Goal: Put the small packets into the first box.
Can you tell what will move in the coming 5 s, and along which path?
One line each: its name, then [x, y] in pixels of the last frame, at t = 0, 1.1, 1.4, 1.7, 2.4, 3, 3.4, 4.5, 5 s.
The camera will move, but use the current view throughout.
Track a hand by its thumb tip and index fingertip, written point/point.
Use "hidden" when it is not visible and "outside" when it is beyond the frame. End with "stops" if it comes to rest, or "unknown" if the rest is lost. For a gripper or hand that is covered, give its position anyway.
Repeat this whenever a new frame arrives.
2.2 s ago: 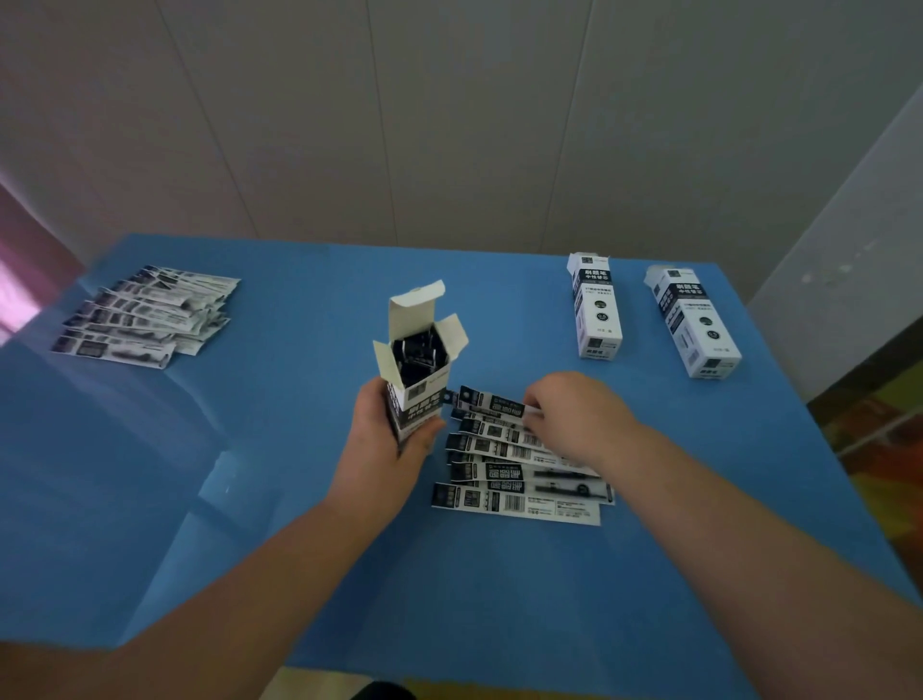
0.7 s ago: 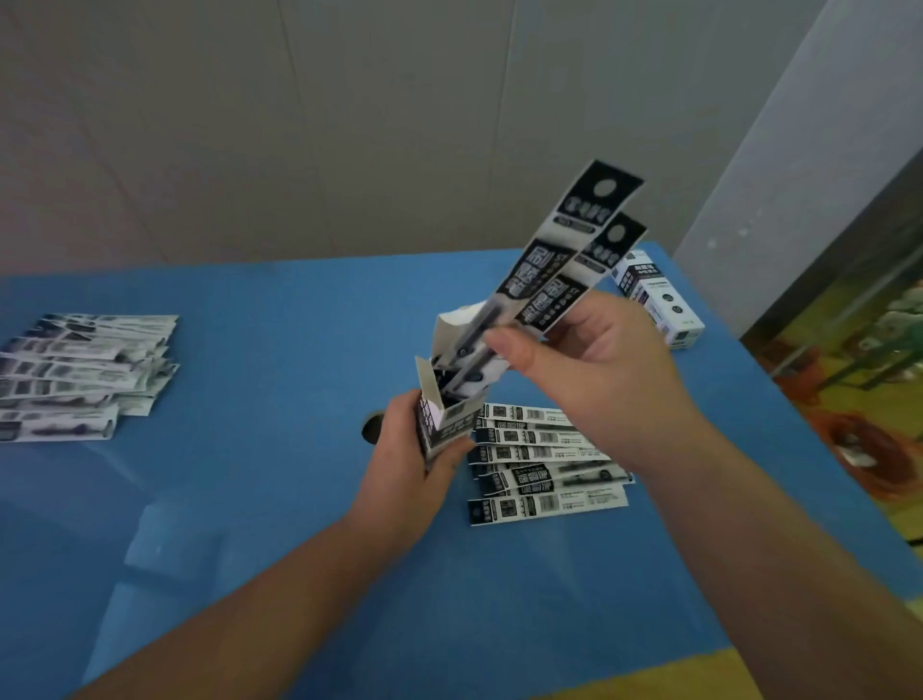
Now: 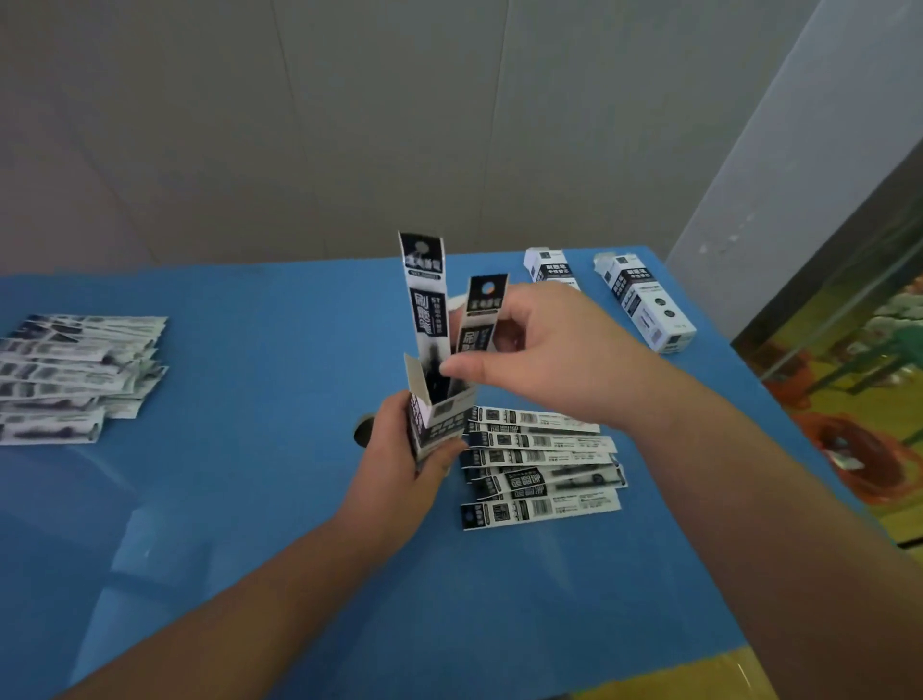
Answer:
pair of pen refill packets: [447, 318] [461, 351] [478, 357] [458, 374] hidden hidden hidden hidden hidden
pair of pen refill packets: [531, 421] [531, 421] [531, 421] [531, 421] [531, 421] [531, 421] [510, 416] [568, 340] [562, 277]
left hand: [456, 436]/[438, 402] [458, 439]/[440, 418] [459, 440]/[444, 408] [455, 439]/[426, 406] [455, 438]/[435, 407] [453, 441]/[428, 415] [453, 441]/[431, 408] [452, 445]/[427, 420] [452, 446]/[436, 417]
right hand: [445, 362]/[456, 351] [459, 381]/[477, 365] [465, 389]/[504, 379] [452, 384]/[470, 395] [437, 375]/[440, 381] [460, 366]/[461, 335] [531, 435]/[538, 419] [553, 369]/[558, 366] [504, 332]/[501, 316]

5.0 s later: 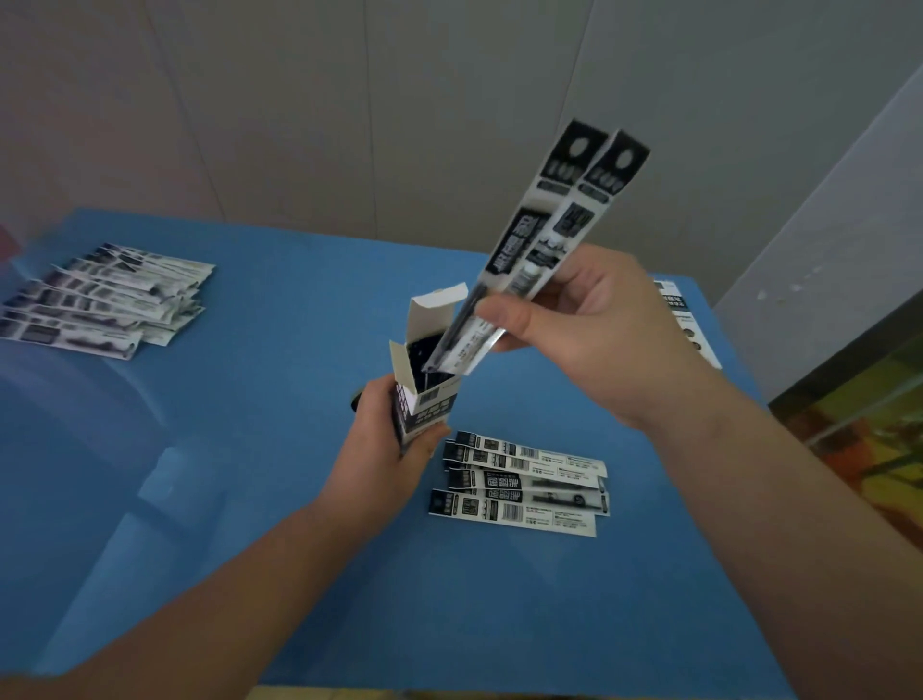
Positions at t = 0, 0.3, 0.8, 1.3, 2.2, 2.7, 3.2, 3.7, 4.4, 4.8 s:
pair of pen refill packets: [534, 253] [496, 245] [459, 301] [455, 326] hidden hidden hidden hidden hidden hidden
pair of pen refill packets: [529, 455] [529, 455] [529, 455] [529, 455] [529, 455] [498, 454] [505, 424] [608, 280] [517, 250] [450, 302]
right hand: [483, 307]/[479, 288] [460, 309]/[449, 291] [436, 359]/[427, 344] [434, 358]/[444, 347] [506, 303]/[505, 306] [517, 476]/[514, 451] [546, 443]/[554, 454] [568, 308]/[556, 290] [481, 294]/[476, 285] [434, 341]/[445, 333]

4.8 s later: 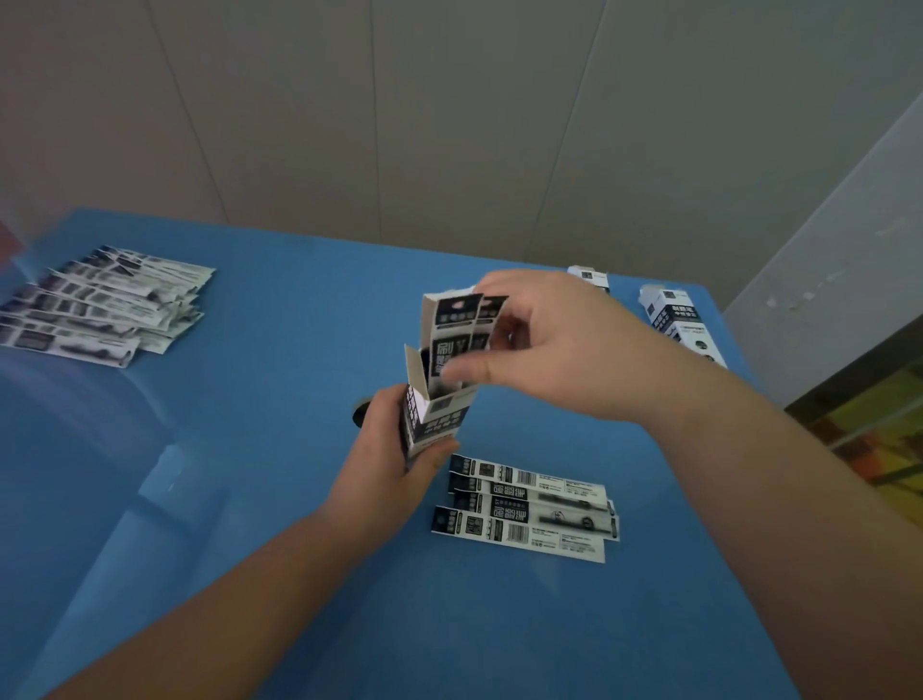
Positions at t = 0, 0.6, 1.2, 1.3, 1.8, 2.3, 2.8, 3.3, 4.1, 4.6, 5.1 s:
pair of pen refill packets: [461, 332] [459, 377] hidden hidden hidden hidden hidden hidden hidden hidden hidden
left hand: [452, 440]/[432, 400] [454, 446]/[439, 405] [453, 443]/[435, 403] [453, 442]/[436, 396] [429, 413]/[404, 331] [430, 425]/[426, 370] [427, 415]/[427, 367] [424, 404]/[423, 361] [428, 403]/[436, 363] [430, 400]/[423, 340] [427, 411]/[407, 340]
right hand: [441, 365]/[454, 357] [456, 381]/[482, 395] [442, 380]/[428, 380] [463, 373]/[467, 319] [460, 388]/[464, 355] [433, 382]/[440, 380] [465, 373]/[451, 337] [465, 372]/[467, 356] [458, 383]/[450, 372] [457, 361]/[449, 352] [446, 400]/[448, 341]

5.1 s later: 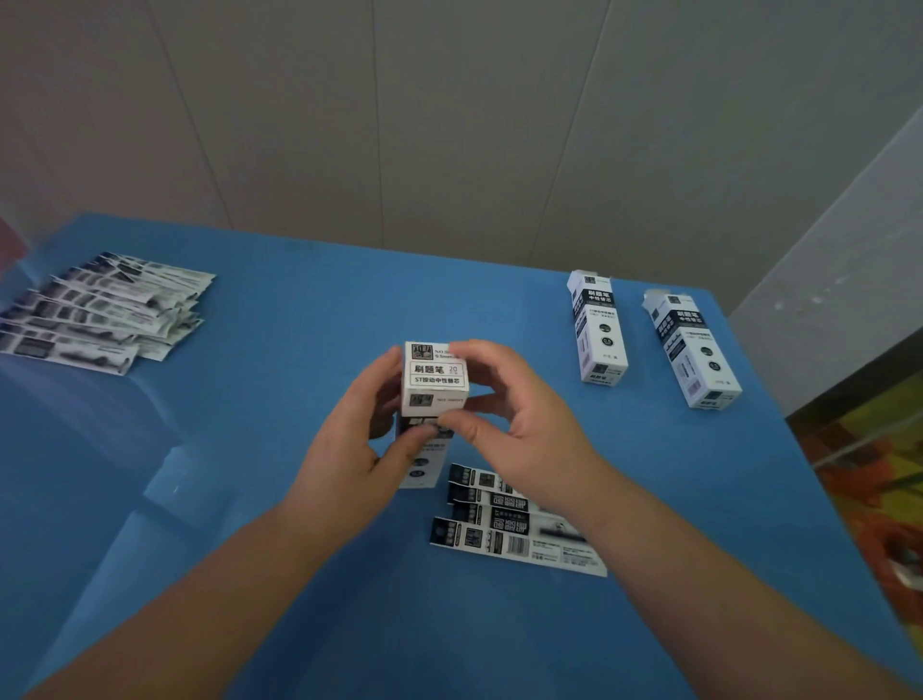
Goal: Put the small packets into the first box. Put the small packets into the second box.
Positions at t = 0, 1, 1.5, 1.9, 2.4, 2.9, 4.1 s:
white and black pen refill box: [431, 407] [472, 273] stops
white and black pen refill box: [597, 328] [597, 328] [597, 328] [597, 328] [598, 329] [632, 336] [409, 413]
pair of pen refill packets: [482, 479] [482, 479] [482, 479] [482, 479] [482, 479] [482, 479] [513, 433]
left hand: [424, 423]/[405, 351] [463, 325]/[467, 293] [517, 388]/[494, 362] [655, 362]/[618, 305] [614, 331]/[588, 328] [648, 353]/[614, 314] [440, 449]/[393, 399]
right hand: [444, 413]/[445, 352] [479, 307]/[477, 278] [603, 330]/[608, 294] [749, 399]/[762, 361] [804, 426]/[813, 391] [741, 384]/[741, 353] [545, 467]/[555, 483]

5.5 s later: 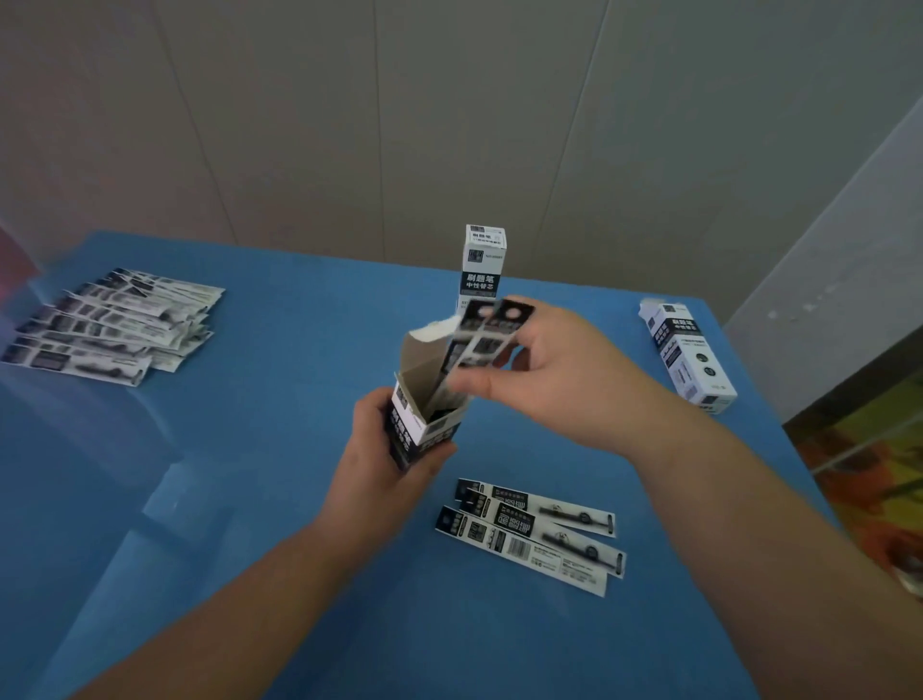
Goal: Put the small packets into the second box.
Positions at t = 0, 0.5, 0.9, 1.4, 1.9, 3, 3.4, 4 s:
pair of pen refill packets: [476, 346] [422, 392] [424, 386] [427, 389] hidden hidden hidden hidden
pair of pen refill packets: [539, 524] [539, 524] [496, 509] [544, 441] [602, 289] [508, 314] [577, 449] [485, 538]
single pen refill packet: [521, 550] [521, 550] [521, 550] [521, 550] [521, 550] [521, 550] [521, 550] [464, 538]
right hand: [449, 376]/[447, 354] [513, 529]/[520, 463] [519, 535]/[543, 526] [543, 443]/[553, 451] [576, 310]/[577, 298] [476, 336]/[470, 328] [554, 456]/[551, 447] [536, 539]/[525, 545]

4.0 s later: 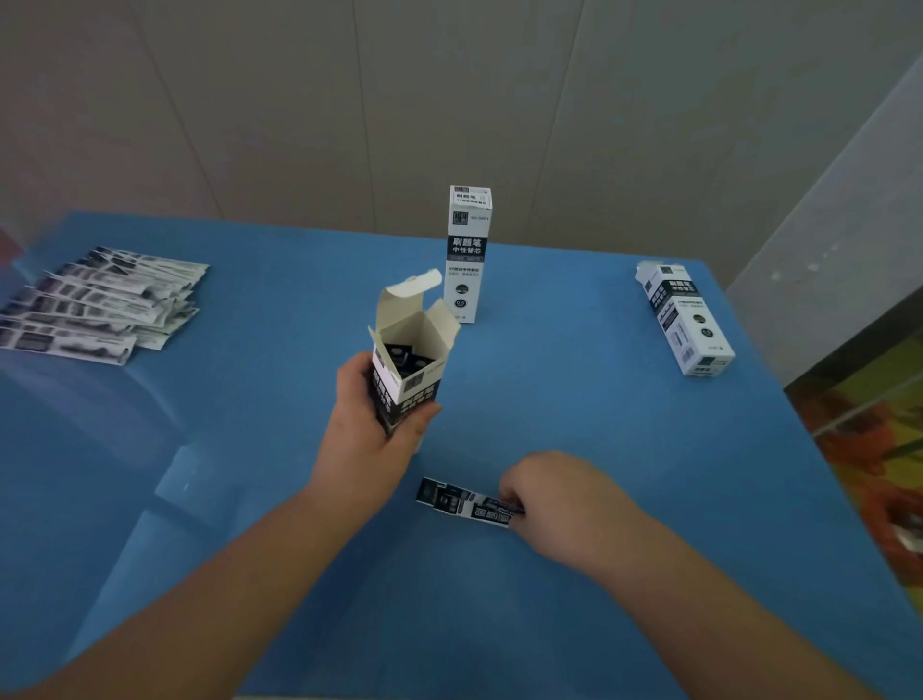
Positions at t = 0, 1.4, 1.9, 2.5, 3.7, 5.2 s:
white and black pen refill box: [407, 372] [411, 372] [415, 372] [410, 376] [530, 330] [562, 320]
pair of pen refill packets: [479, 504] [549, 436] [567, 247] [540, 263] [549, 310] [577, 267]
single pen refill packet: [459, 505] [523, 417] [559, 227] [531, 250] hidden hidden
left hand: [433, 405]/[396, 359] [434, 407]/[395, 356] [436, 408]/[401, 360] [434, 407]/[392, 355] [548, 358]/[526, 307] [491, 398]/[474, 328]
right hand: [528, 503]/[518, 509] [528, 442]/[527, 432] [539, 270]/[535, 256] [493, 288]/[493, 268] [521, 334]/[518, 285] [577, 406]/[594, 361]

